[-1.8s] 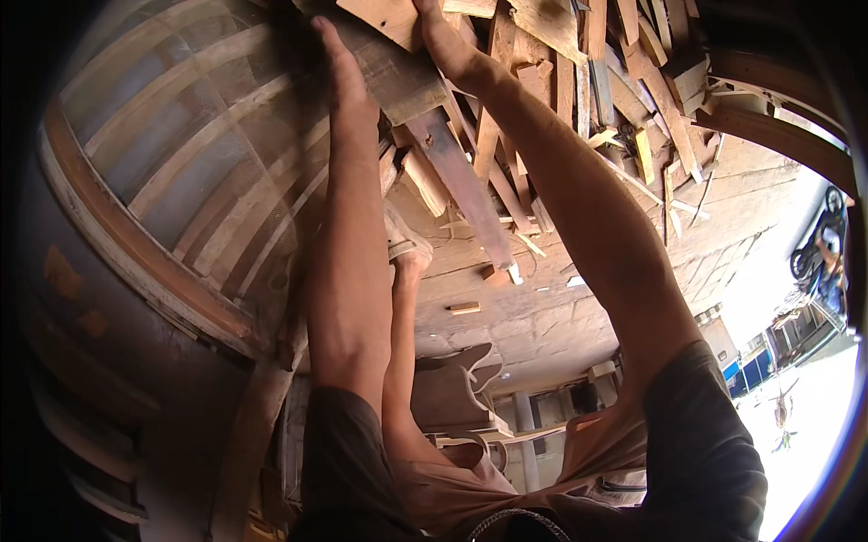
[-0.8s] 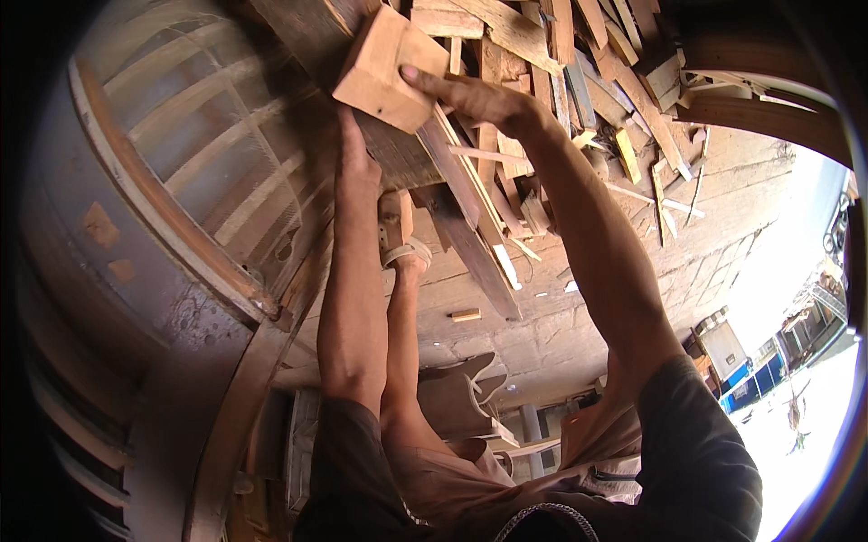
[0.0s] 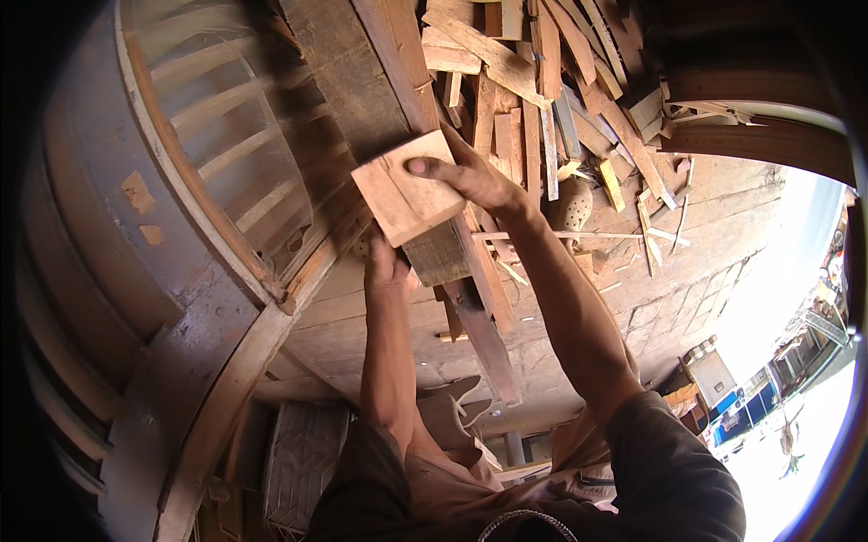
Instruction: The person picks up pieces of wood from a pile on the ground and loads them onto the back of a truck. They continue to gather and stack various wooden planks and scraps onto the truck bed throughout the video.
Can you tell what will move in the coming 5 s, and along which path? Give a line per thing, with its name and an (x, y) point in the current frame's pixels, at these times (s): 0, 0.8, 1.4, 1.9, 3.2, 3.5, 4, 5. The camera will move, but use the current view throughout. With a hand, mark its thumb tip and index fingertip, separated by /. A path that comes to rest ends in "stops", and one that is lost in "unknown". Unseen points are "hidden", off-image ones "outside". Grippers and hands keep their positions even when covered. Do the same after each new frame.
square light wood block: (410, 187) (490, 325) hidden hidden hidden hidden hidden hidden
wide grey weathered plank: (355, 95) (372, 77) hidden hidden hidden hidden hidden hidden
long dark reddish plank: (483, 339) (536, 448) hidden hidden hidden hidden (814, 411) hidden
left hand: (361, 212)/(390, 193) (483, 333)/(438, 290) unknown
right hand: (410, 171)/(424, 123) (528, 313)/(502, 220) unknown

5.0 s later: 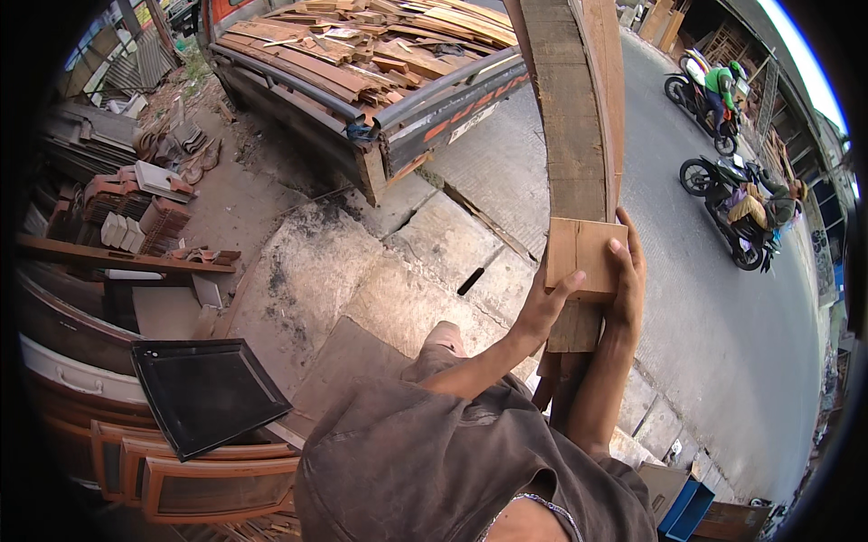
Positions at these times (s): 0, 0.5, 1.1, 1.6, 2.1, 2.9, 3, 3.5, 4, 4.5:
square light wood block: (586, 257) (546, 101) outside (436, 1) (434, 21) stops
wide grey weathered plank: (570, 115) (519, 35) (517, 11) outside (420, 17) stops
long dark reddish plank: (570, 383) (552, 176) (546, 45) (485, 36) (461, 47) (453, 22) (454, 19) (471, 13) (447, 7) (457, 6)
left hand: (581, 276)/(573, 246) (537, 93)/(529, 86) outside outside (421, 39)/(415, 54) (474, 35)/(483, 41) (464, 37)/(472, 43) (448, 23)/(454, 25) (472, 20)/(463, 21) (463, 61)/(448, 60)
right hand: (610, 243)/(620, 214) (548, 73)/(548, 65) outside outside (452, 22)/(457, 29) (450, 11)/(456, 21) (449, 6)/(455, 16) outside/(463, 2) (461, 18)/(463, 10) (487, 31)/(487, 25)

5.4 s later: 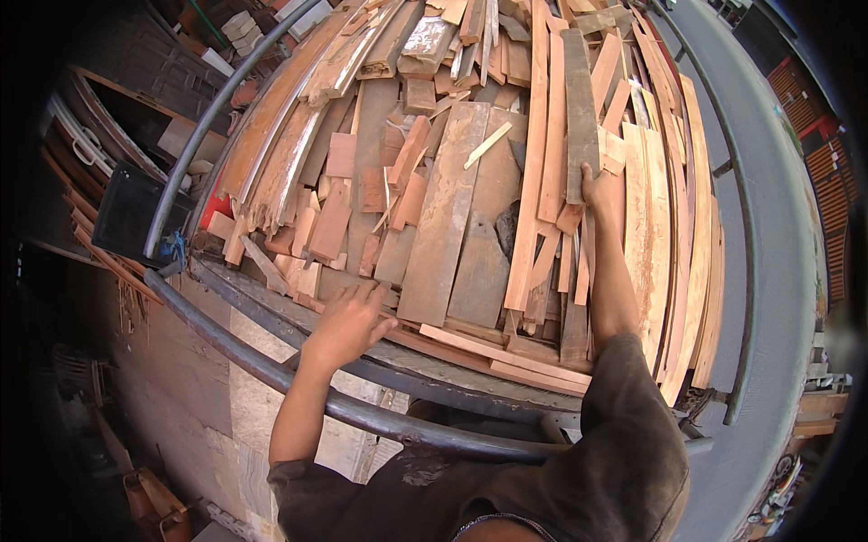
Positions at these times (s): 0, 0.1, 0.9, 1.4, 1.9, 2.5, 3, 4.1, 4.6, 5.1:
wide grey weathered plank: (580, 115) (579, 123) (428, 209) (457, 238) (468, 208) (471, 204) (429, 193) (438, 215) stops
pair of reddish wood slats: (553, 129) (553, 129) (553, 129) (553, 129) (553, 129) (553, 129) (553, 129) (542, 121) (557, 110) (557, 115)
left hand: (391, 324)/(382, 286) (394, 332)/(385, 290) (299, 281)/(295, 235) (310, 306)/(313, 259) (309, 311)/(311, 264) (307, 319)/(310, 272) (302, 311)/(304, 264) (294, 307)/(296, 260) stops
right hand: (582, 166)/(592, 176) (586, 176)/(587, 187) (431, 240)/(451, 242) (448, 265)/(491, 245) (438, 268)/(456, 230) (458, 242)/(493, 217) (402, 233)/(439, 206) (526, 186)/(567, 174) (561, 183)/(564, 193) (575, 199)/(581, 217)

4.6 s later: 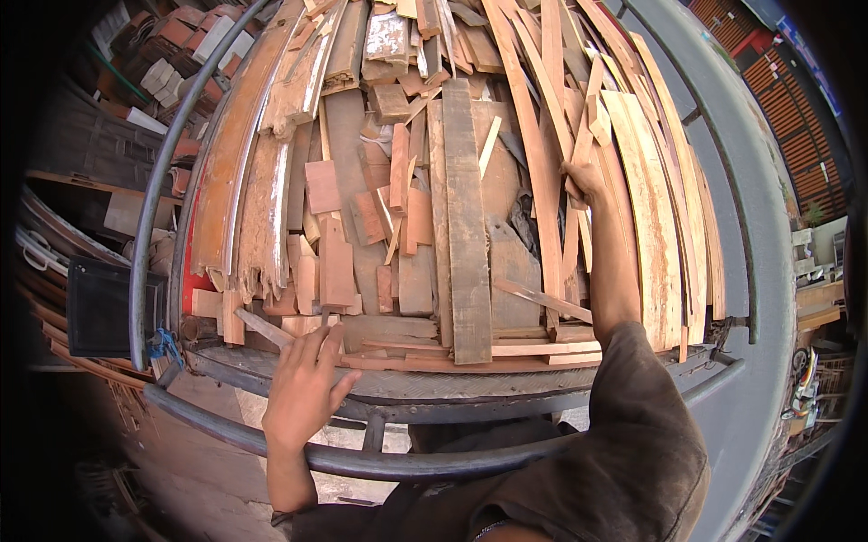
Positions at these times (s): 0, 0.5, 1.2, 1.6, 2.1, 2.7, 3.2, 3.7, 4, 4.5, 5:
pair of reddish wood slats: (549, 95) (560, 107) (578, 263) (496, 236) (437, 242) (416, 269) (420, 264) (429, 254) (420, 237) (423, 218) (423, 218)
long light orange plank: (538, 156) (538, 156) (538, 156) (538, 156) (538, 156) (538, 156) (538, 156) (538, 156) (538, 156) (538, 156) (561, 144)
left hand: (354, 379)/(338, 326) (357, 375)/(339, 324) (371, 385)/(360, 336) (371, 384)/(359, 334) (367, 381)/(354, 333) (365, 377)/(352, 329) (360, 374)/(348, 327) (356, 369)/(341, 322) (351, 371)/(336, 323) (345, 372)/(333, 325) (355, 378)/(342, 328)
right hand: (561, 166)/(565, 175) (588, 182)/(595, 198) (587, 364)/(597, 337) (501, 320)/(509, 309) (424, 307)/(440, 304) (427, 327)/(440, 312) (428, 319)/(444, 310) (424, 308)/(447, 282) (416, 299)/(447, 265) (438, 238)/(457, 221) (544, 188)/(580, 172)

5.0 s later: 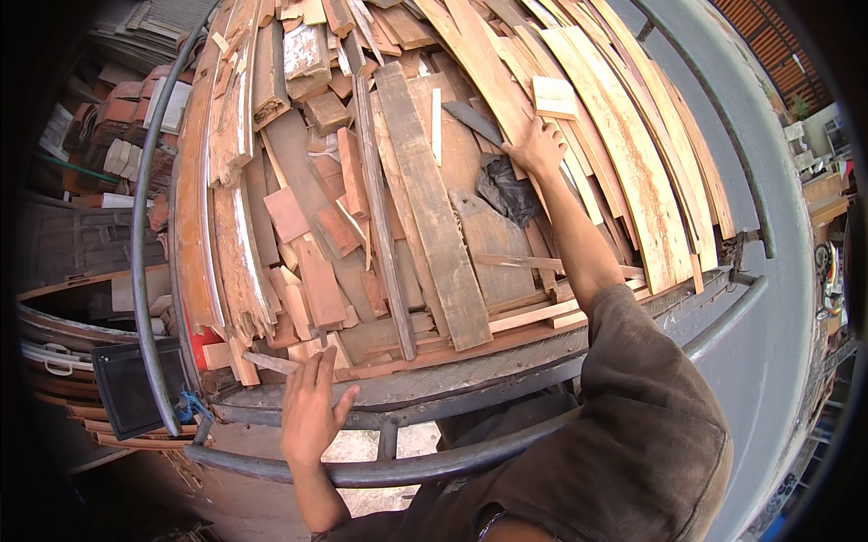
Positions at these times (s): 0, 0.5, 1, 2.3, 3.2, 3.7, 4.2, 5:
long light orange plank: (502, 98) (512, 87) (503, 75) (482, 129) (547, 74) hidden hidden hidden
narrow light wood slat: hidden hidden hidden hidden hidden (520, 68) (520, 68) (543, 98)
left hand: (353, 392)/(327, 349) (350, 389)/(324, 348) (352, 391)/(326, 349) (352, 379)/(323, 342) (415, 418)/(377, 391) (400, 414)/(362, 397) stops
right hand: (507, 146)/(540, 119) (535, 147)/(564, 127) (542, 149)/(567, 134) (510, 166)/(502, 183) (545, 165)/(542, 187) outside (546, 199)/(563, 170) (546, 195)/(563, 175)

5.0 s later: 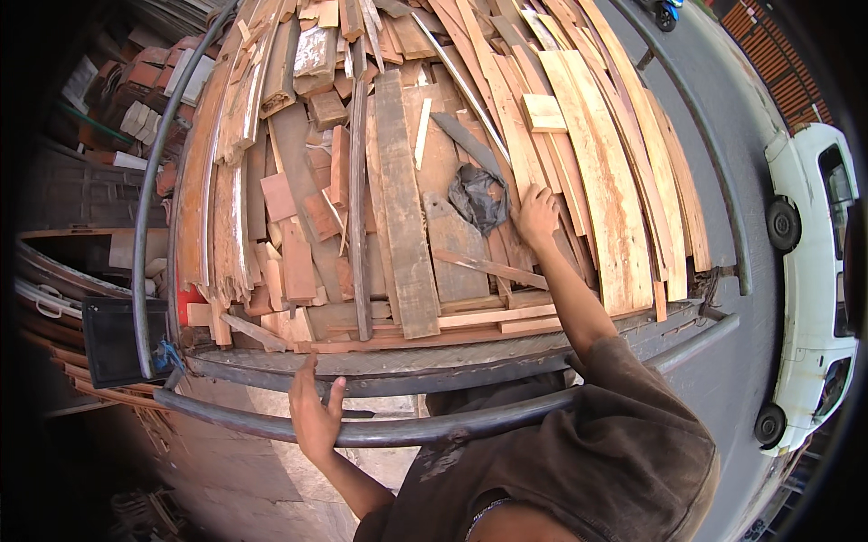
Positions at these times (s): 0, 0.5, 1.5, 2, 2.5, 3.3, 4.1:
square light wood block: (544, 112) (544, 112) (538, 109) (529, 12) hidden hidden hidden
narrow light wood slat: (509, 115) (513, 115) (528, 126) (528, 126) (519, 132) hidden hidden
thin white-edged wood strip: (468, 92) (468, 92) (468, 92) (468, 92) (468, 92) (468, 92) (492, 128)
left hand: (339, 381)/(311, 358) (340, 381)/(311, 357) (319, 378)/(293, 363) (314, 374)/(288, 361) stops
right hand: (514, 207)/(533, 190) (527, 190)/(541, 181) (533, 141)/(532, 97) (514, 51)/(539, 13) (514, 154)/(530, 151) outside (526, 231)/(549, 199)

